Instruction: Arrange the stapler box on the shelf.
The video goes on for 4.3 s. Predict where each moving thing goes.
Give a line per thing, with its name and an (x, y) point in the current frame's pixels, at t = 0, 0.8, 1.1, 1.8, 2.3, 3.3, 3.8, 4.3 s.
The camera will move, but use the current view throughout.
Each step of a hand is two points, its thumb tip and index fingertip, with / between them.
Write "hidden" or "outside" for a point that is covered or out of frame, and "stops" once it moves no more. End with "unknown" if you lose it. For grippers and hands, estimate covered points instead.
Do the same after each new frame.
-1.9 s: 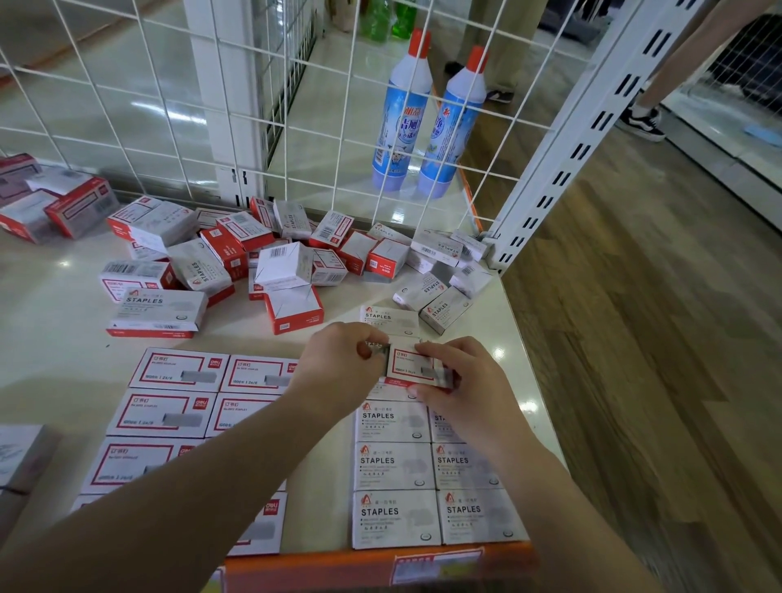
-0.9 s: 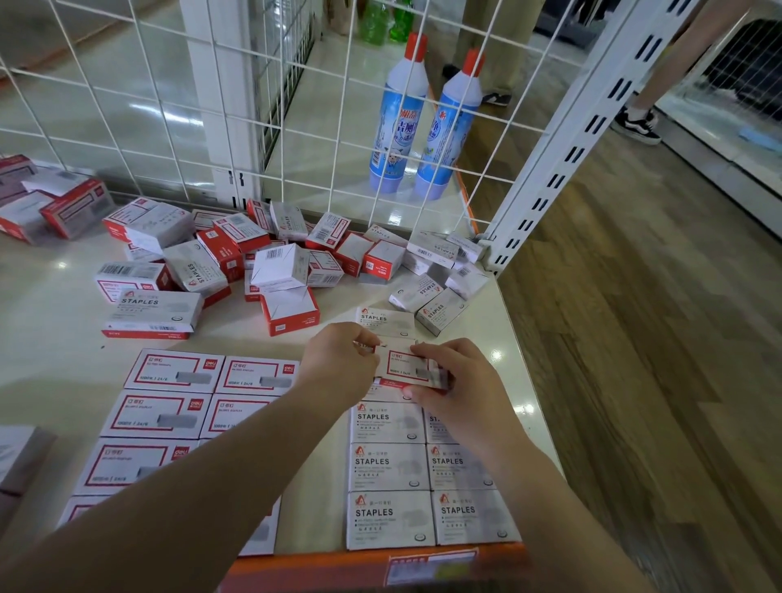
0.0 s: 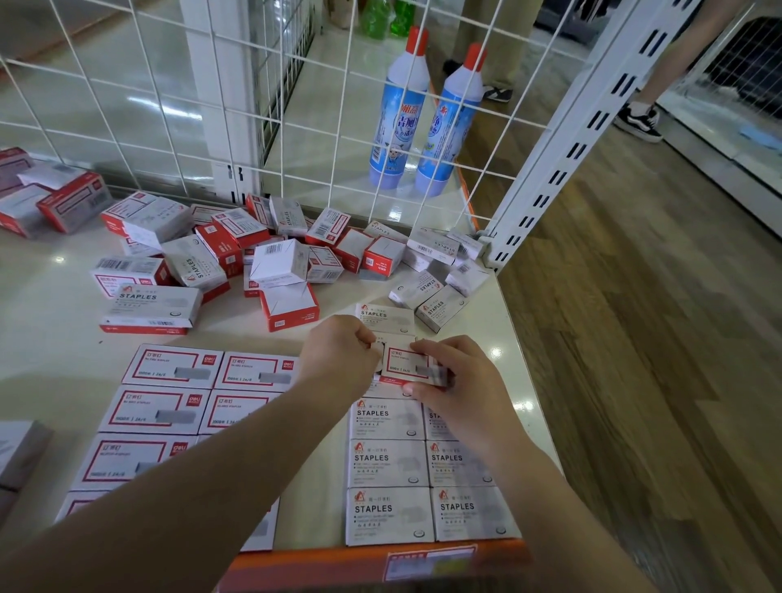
red and white staple box: (413, 364) (413, 364) (414, 362) (412, 366) (412, 365) (416, 368) (414, 367) (414, 337)
left hand: (378, 337)/(377, 338) (376, 347)/(376, 341) (369, 338)/(381, 335) (376, 360)/(376, 349) (376, 354)/(379, 340) (380, 361)/(386, 353) (371, 353)/(374, 331) (376, 341)/(383, 329)
right hand: (403, 380)/(406, 335) (406, 379)/(402, 334) (406, 377)/(407, 331) (407, 378)/(403, 335) (403, 380)/(402, 334) (432, 382)/(427, 342) (431, 386)/(424, 342) (420, 367)/(430, 317)

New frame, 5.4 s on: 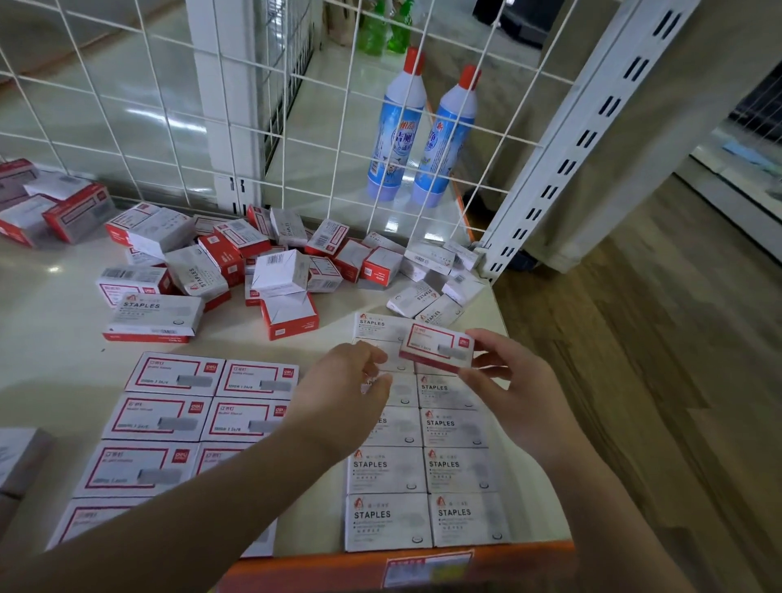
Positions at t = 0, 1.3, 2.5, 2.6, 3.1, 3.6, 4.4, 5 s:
red and white staple box: (437, 346) (185, 347) (91, 326) (95, 326) (90, 329) (97, 328) (92, 325) (92, 325)
left hand: (390, 361)/(390, 341) (152, 344)/(174, 317) (147, 351)/(175, 337) (149, 352)/(175, 340) (148, 343)/(168, 323) (150, 345)/(177, 324) (189, 337)/(208, 319) (207, 346)/(234, 332)
right hand: (456, 368)/(452, 334) (279, 343)/(272, 326) (206, 340)/(214, 300) (208, 340)/(218, 299) (209, 339)/(210, 304) (212, 341)/(214, 307) (273, 301)/(267, 291) (292, 286)/(297, 242)

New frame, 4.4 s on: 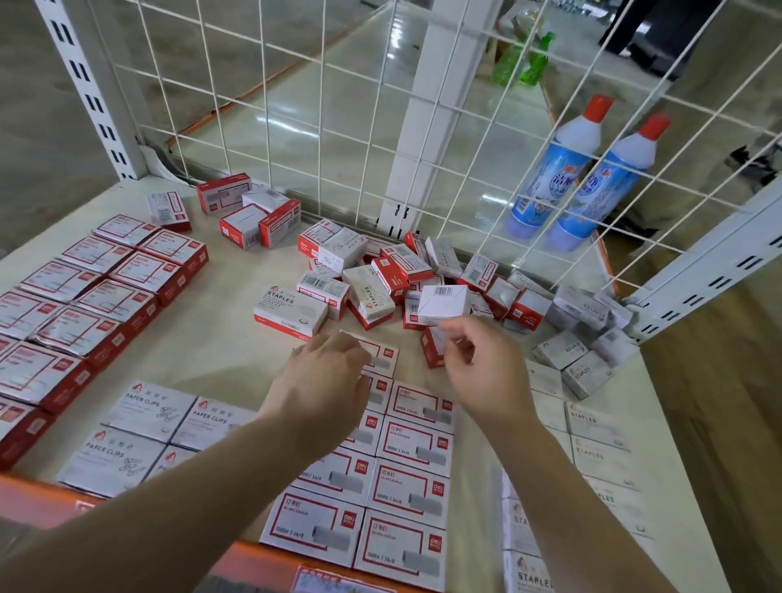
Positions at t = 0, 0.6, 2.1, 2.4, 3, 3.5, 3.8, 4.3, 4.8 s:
white paper clip box: (444, 304) (441, 306) (434, 380) (432, 379) (436, 400) (430, 368) (433, 360) (438, 358) (432, 363)
left hand: (375, 356)/(383, 339) (387, 367)/(402, 355) (407, 344)/(404, 362) (405, 342)/(403, 366) (433, 360)/(439, 333) (411, 330)/(416, 326) (400, 329)/(408, 356) (410, 367)/(425, 336) (404, 372)/(410, 345)
right hand: (445, 334)/(436, 322) (455, 319)/(463, 277) (451, 400)/(448, 338) (447, 400)/(443, 351) (449, 400)/(440, 388) (433, 409)/(432, 369) (433, 393)/(443, 341) (446, 383)/(449, 331) (443, 391)/(451, 344)

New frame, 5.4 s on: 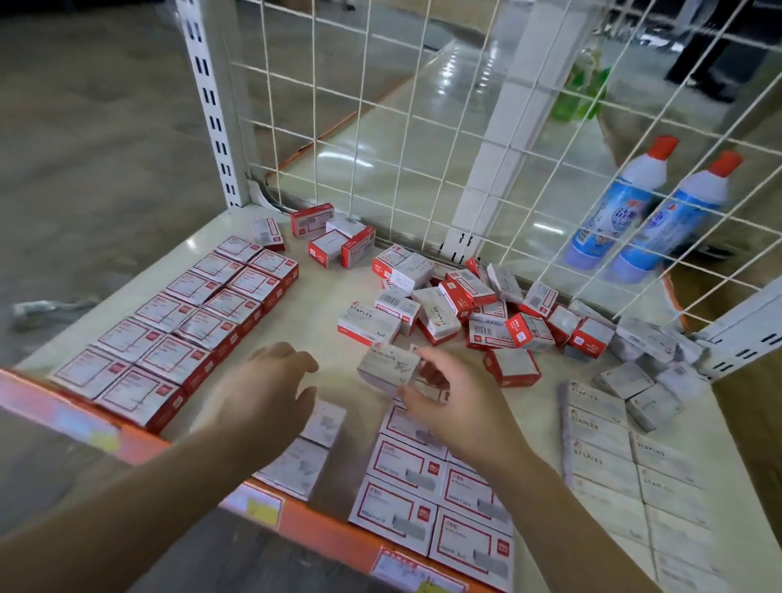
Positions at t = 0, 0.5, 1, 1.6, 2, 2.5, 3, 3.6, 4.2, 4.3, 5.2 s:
white paper clip box: (390, 368) (345, 361) (307, 363) (300, 365) (297, 364) (295, 364) hidden hidden (287, 365) stops
white STAPLES box: (370, 322) (370, 322) (370, 322) (370, 322) (370, 322) (370, 322) (374, 323) (391, 319) (467, 371) (476, 375) (612, 416)
left hand: (318, 371)/(324, 348) (286, 380)/(299, 354) (284, 383)/(288, 350) (282, 381)/(283, 353) (281, 381)/(285, 352) (282, 378)/(284, 350) (330, 366)/(336, 337) (343, 337)/(347, 335) (438, 371)/(438, 363) (447, 379)/(448, 373) (553, 445)/(557, 415)
right hand: (399, 379)/(401, 340) (340, 367)/(345, 347) (309, 356)/(309, 333) (299, 363)/(298, 336) (296, 362)/(291, 343) (315, 353)/(313, 335) (386, 337)/(391, 312) (395, 335)/(410, 309) (484, 394)/(490, 353) (494, 399)/(499, 357) (626, 443)/(631, 410)

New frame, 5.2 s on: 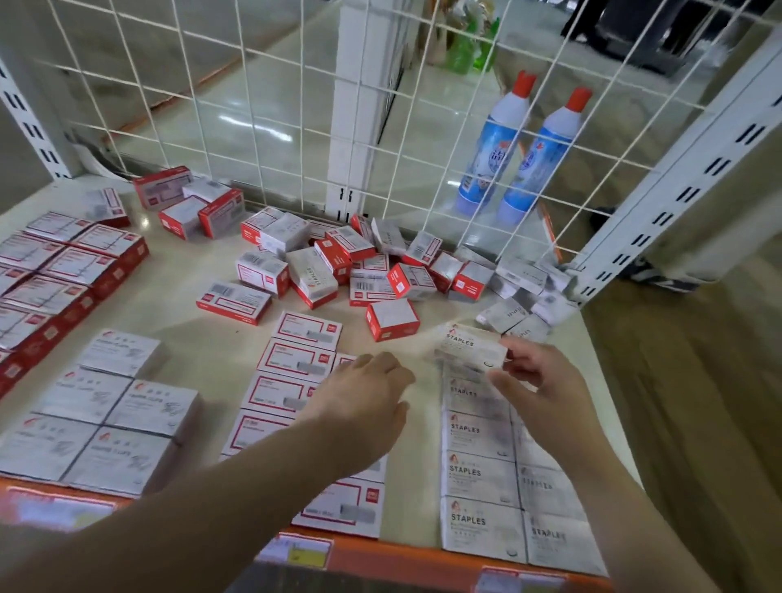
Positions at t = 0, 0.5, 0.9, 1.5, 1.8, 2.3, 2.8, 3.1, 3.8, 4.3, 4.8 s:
white STAPLES box: (473, 348) (537, 364) (535, 355) (565, 357) (550, 345) (548, 349) (525, 351) stops
left hand: (416, 386)/(425, 357) (495, 390)/(499, 349) (508, 386)/(504, 355) (512, 372)/(502, 352) (507, 369)/(498, 355) (505, 367)/(499, 357) (505, 362)/(501, 357) (506, 363)/(501, 354) (492, 354)/(496, 334) (467, 347)/(458, 336) (467, 349)/(465, 330)
right hand: (486, 371)/(484, 338) (552, 376)/(559, 349) (553, 364)/(556, 345) (583, 370)/(586, 346) (562, 355)/(571, 335) (562, 364)/(566, 339) (550, 364)/(539, 333) (535, 359)/(534, 335) (534, 355)/(533, 328) (535, 356)/(537, 330) (540, 355)/(540, 325)

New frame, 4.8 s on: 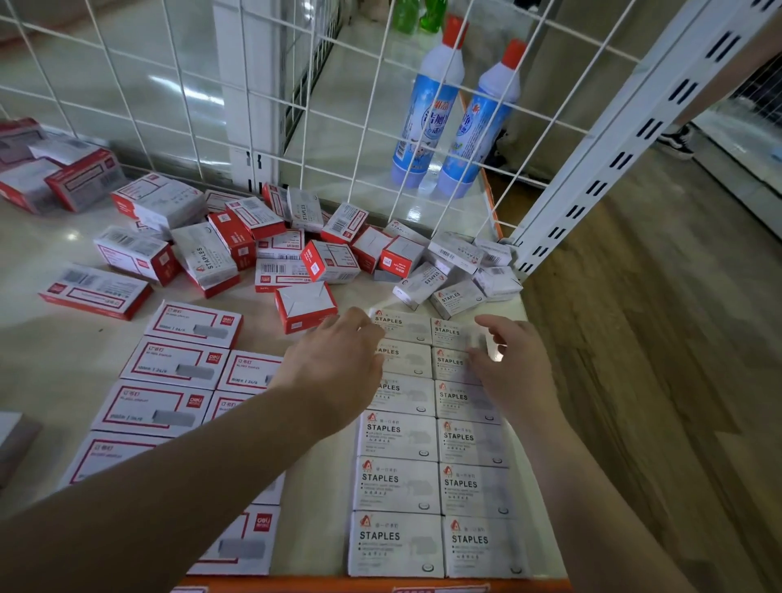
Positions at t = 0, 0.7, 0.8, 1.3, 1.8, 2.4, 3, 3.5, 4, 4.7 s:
white paper clip box with loose flap: (497, 281) (497, 281) (497, 281) (502, 286) (502, 290) (505, 300) (510, 313) (408, 352) (369, 342) (346, 360)
left hand: (389, 340)/(391, 317) (454, 361)/(460, 327) (455, 349)/(452, 337) (462, 343)/(453, 334) (461, 339)/(452, 333) (458, 348)/(451, 336) (439, 346)/(443, 312) (390, 356)/(398, 307) (338, 318)/(339, 310) (328, 339)/(333, 319)
right hand: (475, 340)/(475, 308) (500, 322)/(496, 295) (502, 314)/(504, 286) (510, 311)/(504, 289) (512, 314)/(511, 284) (510, 310)/(517, 305) (522, 310)/(518, 322) (433, 337)/(420, 344) (399, 369)/(399, 316) (375, 372)/(371, 347)

